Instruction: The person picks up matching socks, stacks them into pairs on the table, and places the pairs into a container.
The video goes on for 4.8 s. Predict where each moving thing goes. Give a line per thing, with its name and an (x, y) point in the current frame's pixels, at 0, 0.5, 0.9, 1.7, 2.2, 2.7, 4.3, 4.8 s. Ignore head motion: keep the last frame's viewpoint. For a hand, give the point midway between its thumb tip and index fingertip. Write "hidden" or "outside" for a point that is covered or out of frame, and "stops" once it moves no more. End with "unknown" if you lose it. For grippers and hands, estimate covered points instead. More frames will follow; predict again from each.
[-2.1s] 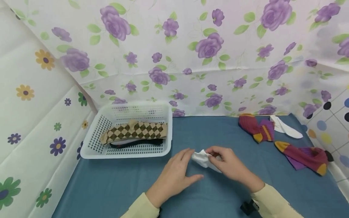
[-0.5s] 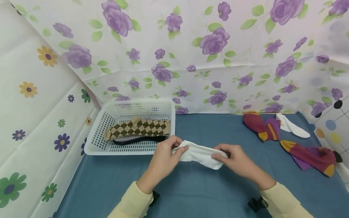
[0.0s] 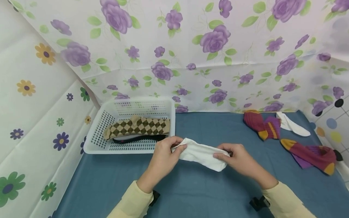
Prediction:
white ankle sock: (202, 154) (200, 157) (206, 154) (211, 146) (207, 156) (207, 157) (209, 161) (209, 161)
white ankle sock: (292, 125) (292, 125) (292, 125) (292, 125) (292, 125) (292, 125) (283, 120) (292, 113)
left hand: (185, 144) (200, 148) (199, 140) (195, 151) (187, 151) (187, 151) (188, 160) (188, 161)
right hand: (210, 154) (197, 150) (199, 140) (221, 133) (220, 149) (218, 148) (283, 123) (292, 118)

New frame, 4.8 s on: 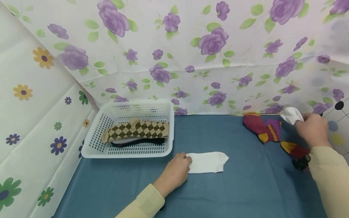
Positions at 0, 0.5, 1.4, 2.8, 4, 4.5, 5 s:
white ankle sock: (292, 115) (233, 125) (201, 141) (212, 151) (211, 146) (207, 155) (206, 162)
left hand: (188, 164) (196, 158) (197, 144) (205, 153) (189, 144) (190, 154) (187, 159)
right hand: (292, 120) (236, 126) (201, 145) (210, 136) (227, 137) (218, 151) (217, 159)

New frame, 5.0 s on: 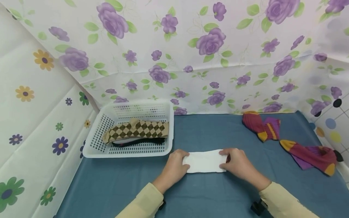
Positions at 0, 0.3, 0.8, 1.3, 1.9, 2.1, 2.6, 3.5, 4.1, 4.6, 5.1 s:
white ankle sock: (205, 161) (205, 161) (204, 162) (204, 163) (204, 164) (205, 164) (189, 147) (138, 120) (134, 126) stops
left hand: (187, 158) (187, 159) (186, 158) (185, 160) (186, 163) (186, 162) (169, 146) (123, 121) (122, 127) (124, 129) (124, 132)
right hand: (216, 158) (215, 158) (212, 160) (213, 162) (213, 163) (214, 162) (203, 143) (155, 117) (151, 124) stops

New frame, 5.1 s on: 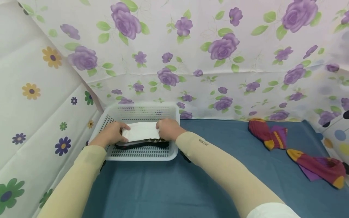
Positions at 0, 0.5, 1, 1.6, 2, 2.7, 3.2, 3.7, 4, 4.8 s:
white ankle sock: (142, 131) (141, 131) (153, 134) stops
maroon, purple and yellow sock: (268, 134) (268, 134) (268, 134) (268, 134) (268, 134) (267, 131) (242, 138) (225, 150) (220, 156) (213, 144)
left hand: (128, 134) (126, 129) (151, 108) (194, 131) (202, 154) (197, 163) (199, 164) (212, 155) (221, 156) (220, 157)
right hand: (157, 129) (155, 125) (166, 106) (210, 121) (224, 136) (255, 133) (240, 136) (224, 140) (218, 144) (215, 151)

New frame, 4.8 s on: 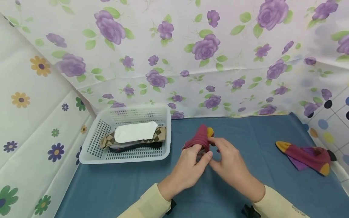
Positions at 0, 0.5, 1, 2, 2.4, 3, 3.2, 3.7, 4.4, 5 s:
maroon, purple and yellow sock: (200, 140) (201, 142) (210, 150) (209, 164) (212, 160) (215, 156) (216, 159) (212, 161) (210, 160) (213, 162)
left hand: (207, 153) (203, 145) (194, 163) (197, 162) (187, 165) (182, 159) (180, 162) (177, 161) (184, 166) (184, 167)
right hand: (204, 147) (207, 140) (205, 147) (213, 158) (227, 149) (231, 151) (228, 153) (230, 154) (228, 162) (234, 154)

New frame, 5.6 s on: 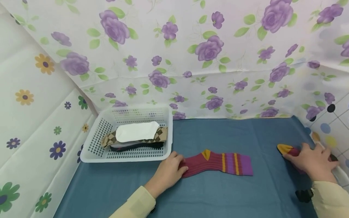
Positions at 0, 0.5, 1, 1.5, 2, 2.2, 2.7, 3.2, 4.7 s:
maroon, purple and yellow sock: (294, 153) (287, 152) (265, 153) (233, 139) (206, 139) (202, 136) (197, 142) (200, 145) (213, 146)
left hand: (185, 163) (186, 163) (191, 161) (208, 150) (208, 144) (203, 140) (197, 132) (184, 136) (191, 146)
right hand: (289, 149) (282, 153) (259, 139) (227, 128) (204, 137) (204, 139) (208, 153) (223, 149) (237, 138)

